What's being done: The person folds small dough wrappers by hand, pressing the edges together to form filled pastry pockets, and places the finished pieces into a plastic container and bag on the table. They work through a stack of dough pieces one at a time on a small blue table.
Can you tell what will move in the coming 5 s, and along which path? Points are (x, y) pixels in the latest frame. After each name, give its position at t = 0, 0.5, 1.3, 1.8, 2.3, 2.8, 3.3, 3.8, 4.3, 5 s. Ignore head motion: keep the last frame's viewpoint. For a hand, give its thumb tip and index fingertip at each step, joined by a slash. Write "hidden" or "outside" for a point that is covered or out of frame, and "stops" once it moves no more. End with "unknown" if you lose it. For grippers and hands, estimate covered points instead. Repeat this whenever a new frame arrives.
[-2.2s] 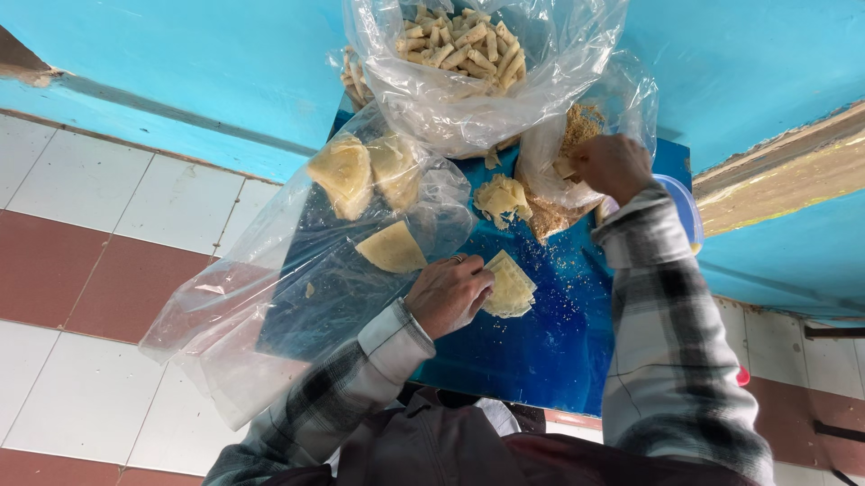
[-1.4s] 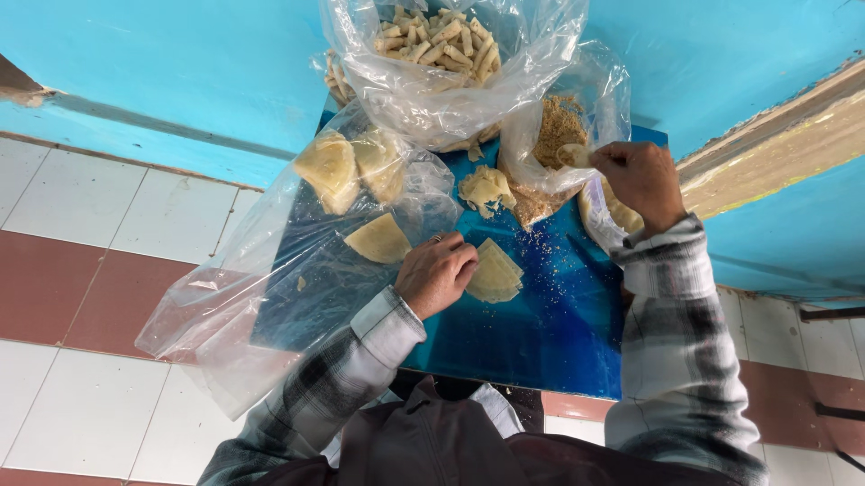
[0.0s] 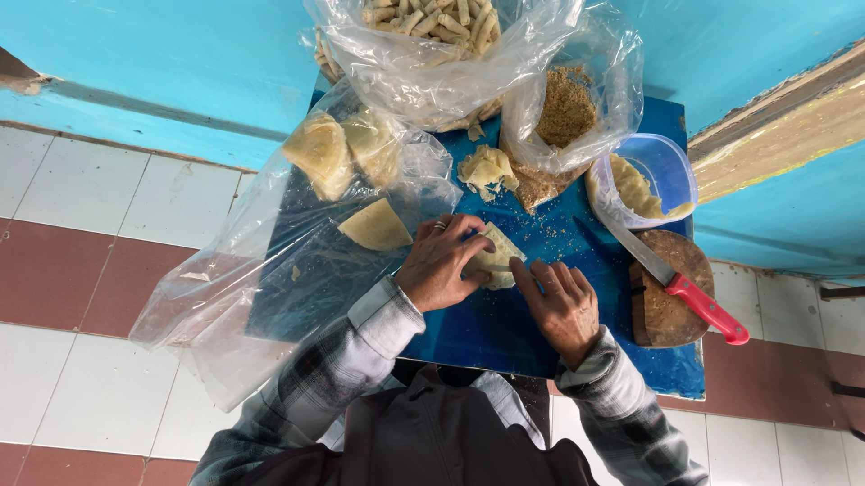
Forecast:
small pale plastic spoon: (495, 269) (499, 269) (516, 268) (506, 264) (512, 260) (561, 116) (549, 117) stops
thin pale dough wrapper: (497, 257) (503, 258) (514, 262) (505, 253) (510, 255) (498, 270) (482, 262) (492, 269) (498, 261) (496, 259)
left hand: (482, 280)/(486, 249) (491, 282)/(497, 249) (502, 285)/(499, 277) (496, 276)/(491, 262) (495, 270)/(497, 250) (483, 287)/(479, 281) (454, 282)/(444, 275) (465, 282)/(456, 279) (484, 290)/(485, 279) (481, 280)/(484, 272)
right hand: (528, 283)/(516, 257) (531, 285)/(519, 259) (547, 276)/(541, 262) (544, 278)/(526, 254) (545, 268)/(535, 249) (582, 114)/(578, 105) (504, 287)/(520, 284) (512, 290)/(520, 289) (502, 294)/(505, 275) (499, 276)/(502, 268)

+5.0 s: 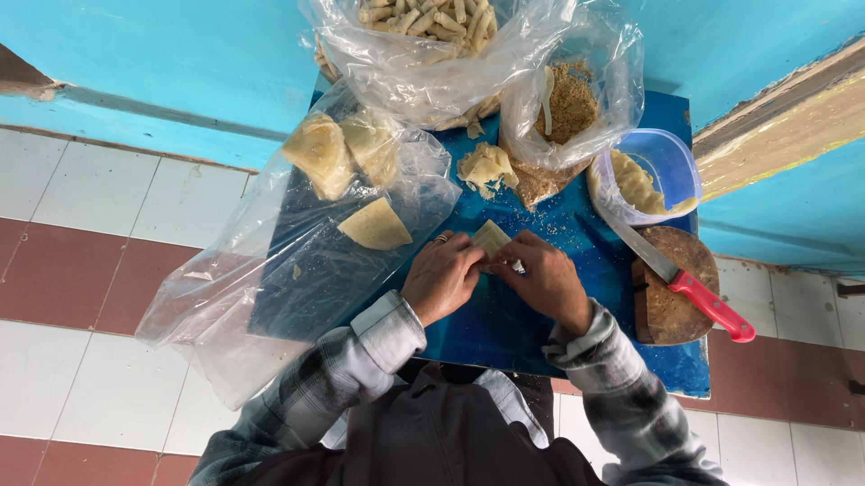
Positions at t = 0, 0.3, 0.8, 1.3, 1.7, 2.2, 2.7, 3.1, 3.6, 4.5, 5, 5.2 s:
small pale plastic spoon: (547, 111) (547, 111) (547, 111) (547, 111) (547, 111) (547, 111) (547, 111) (547, 111) (547, 111) (552, 84) (554, 68) (557, 111)
thin pale dough wrapper: (491, 248) (494, 244) (494, 239) (496, 240) (495, 235) (493, 232) (487, 230) (485, 228) outside hidden hidden hidden
left hand: (475, 270)/(478, 262) (482, 258)/(475, 253) (487, 263)/(484, 255) (484, 256)/(484, 248) (477, 257)/(481, 249) (475, 254)/(484, 241) (474, 246)/(479, 228) (474, 231)/(473, 233) (465, 249)/(463, 236) (469, 240)/(461, 230) (471, 241)/(465, 231) (474, 241)/(469, 234)
right hand: (493, 266)/(497, 258) (497, 266)/(500, 256) (495, 257)/(500, 247) (501, 258)/(501, 247) (498, 261)/(501, 249) (500, 252)/(498, 244) (495, 251)/(492, 227) (491, 246)/(491, 233) outside (548, 75)/(555, 82) (577, 64)/(568, 60) (566, 98)/(566, 94)

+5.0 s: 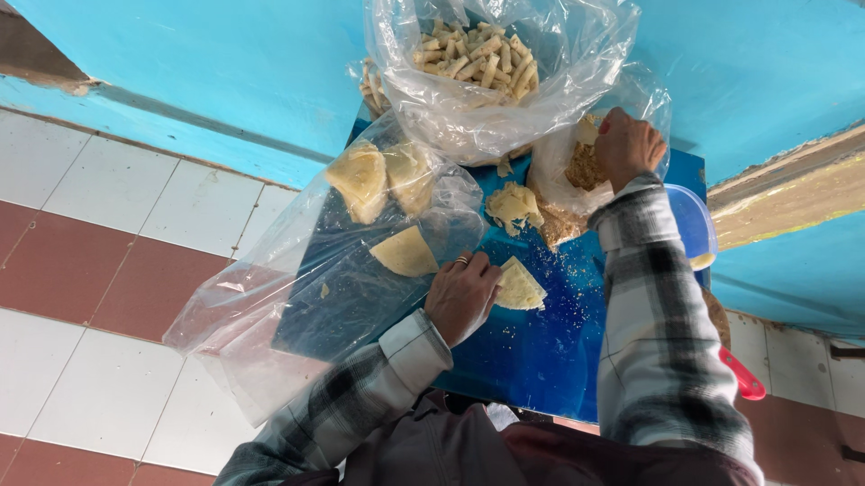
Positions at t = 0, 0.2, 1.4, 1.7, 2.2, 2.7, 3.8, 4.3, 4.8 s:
small pale plastic spoon: (587, 131) (584, 169) (523, 300) (525, 301) (523, 289) (584, 171) stops
thin pale dough wrapper: (518, 286) (518, 286) (531, 296) (531, 296) (529, 297) (536, 292) (528, 297) (529, 288) (537, 290)
left hand: (497, 291)/(493, 281) (500, 292)/(497, 285) (505, 298)/(502, 288) (504, 298)/(501, 290) (502, 293)/(500, 286) (513, 298)/(514, 288) (509, 306)/(516, 297) (519, 301)/(515, 296) (522, 290)/(517, 285)
right hand: (611, 131)/(601, 126) (596, 160)/(596, 156) (568, 316)/(555, 294) (572, 320)/(559, 297) (580, 304)/(572, 289) (588, 232)/(590, 230) (526, 327)/(537, 301) (530, 300)/(530, 291) (537, 316)/(539, 307)

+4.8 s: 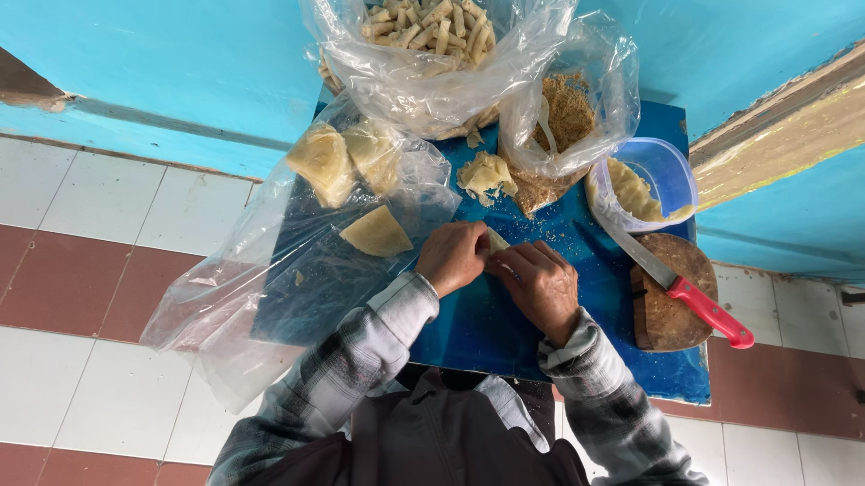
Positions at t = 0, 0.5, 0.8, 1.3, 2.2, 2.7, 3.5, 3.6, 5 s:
small pale plastic spoon: (546, 128) (546, 128) (546, 128) (546, 128) (546, 128) (546, 128) (553, 98) (550, 117) (509, 293)
thin pale dough wrapper: (493, 244) (493, 244) (495, 241) (497, 239) (489, 234) (503, 6) hidden hidden hidden
thin pale dough wrapper: hidden hidden hidden (494, 260) (494, 260) (492, 247) (499, 261) (481, 267) (497, 288)
left hand: (485, 249)/(480, 244) (481, 252)/(483, 252) (488, 242)/(484, 240) (483, 249)/(489, 240) (485, 232)/(484, 231) (477, 248)/(467, 240) (497, 265)/(497, 224) (475, 273)/(474, 232) (486, 305)/(485, 263)
right hand: (497, 271)/(498, 262) (500, 256)/(505, 245) (500, 259)/(502, 252) (505, 254)/(505, 242) (495, 246)/(497, 228) (553, 40)/outside (569, 100)/(564, 100) (578, 107)/(566, 107) (551, 302)/(544, 289)

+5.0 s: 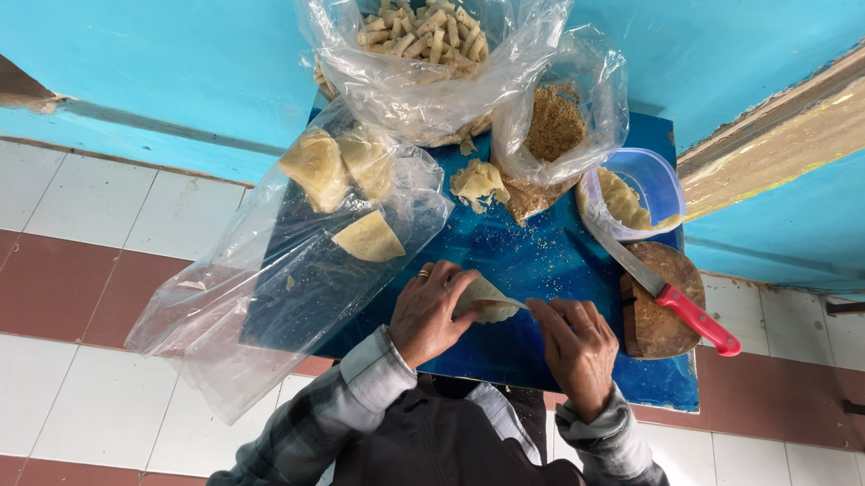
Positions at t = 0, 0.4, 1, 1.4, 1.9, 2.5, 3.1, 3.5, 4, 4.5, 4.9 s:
small pale plastic spoon: (497, 304) (501, 304) (537, 283) (536, 213) (535, 121) stops
left hand: (474, 316)/(474, 275) (477, 314)/(477, 275) (490, 314)/(485, 294) (481, 319)/(476, 297) (466, 321)/(466, 293) (457, 312)/(451, 305) (464, 311)/(453, 308) (473, 317)/(470, 298) (464, 318)/(472, 307) (469, 303)/(467, 295) (472, 304)/(469, 298)
right hand: (539, 314)/(532, 301) (550, 323)/(534, 302) (578, 288)/(577, 281) (594, 141)/(604, 115) (501, 321)/(516, 297) (505, 312)/(513, 305) (505, 308)/(516, 301) (495, 314)/(503, 300) (487, 327)/(485, 306) (481, 303)/(482, 290) (483, 319)/(480, 301)

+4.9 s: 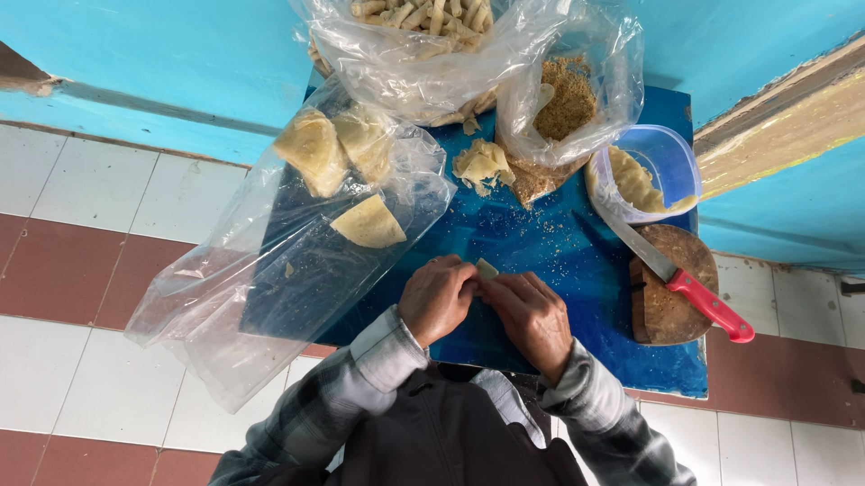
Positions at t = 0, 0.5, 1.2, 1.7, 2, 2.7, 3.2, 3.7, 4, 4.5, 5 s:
thin pale dough wrapper: (485, 273) (481, 271) (481, 273) (482, 266) (482, 271) (461, 301) (399, 265) (418, 259) (437, 266) (550, 101) (550, 87)
left hand: (477, 286)/(473, 280) (471, 282)/(470, 277) (471, 280)/(471, 279) (468, 276)/(472, 265) (465, 278)/(474, 266) (457, 289)/(452, 303) (390, 291)/(389, 261) (419, 274)/(423, 243) (437, 276)/(447, 250) (559, 97)/(559, 92) (548, 87)/(555, 79)
right hand: (489, 301)/(485, 284) (483, 286)/(489, 275) (489, 288)/(492, 279) (495, 277)/(493, 269) (494, 282)/(491, 269) (472, 319)/(468, 306) (386, 275)/(394, 254) (423, 278)/(437, 251) (458, 270)/(461, 254) (609, 109)/(601, 64) (626, 144)/(647, 118)

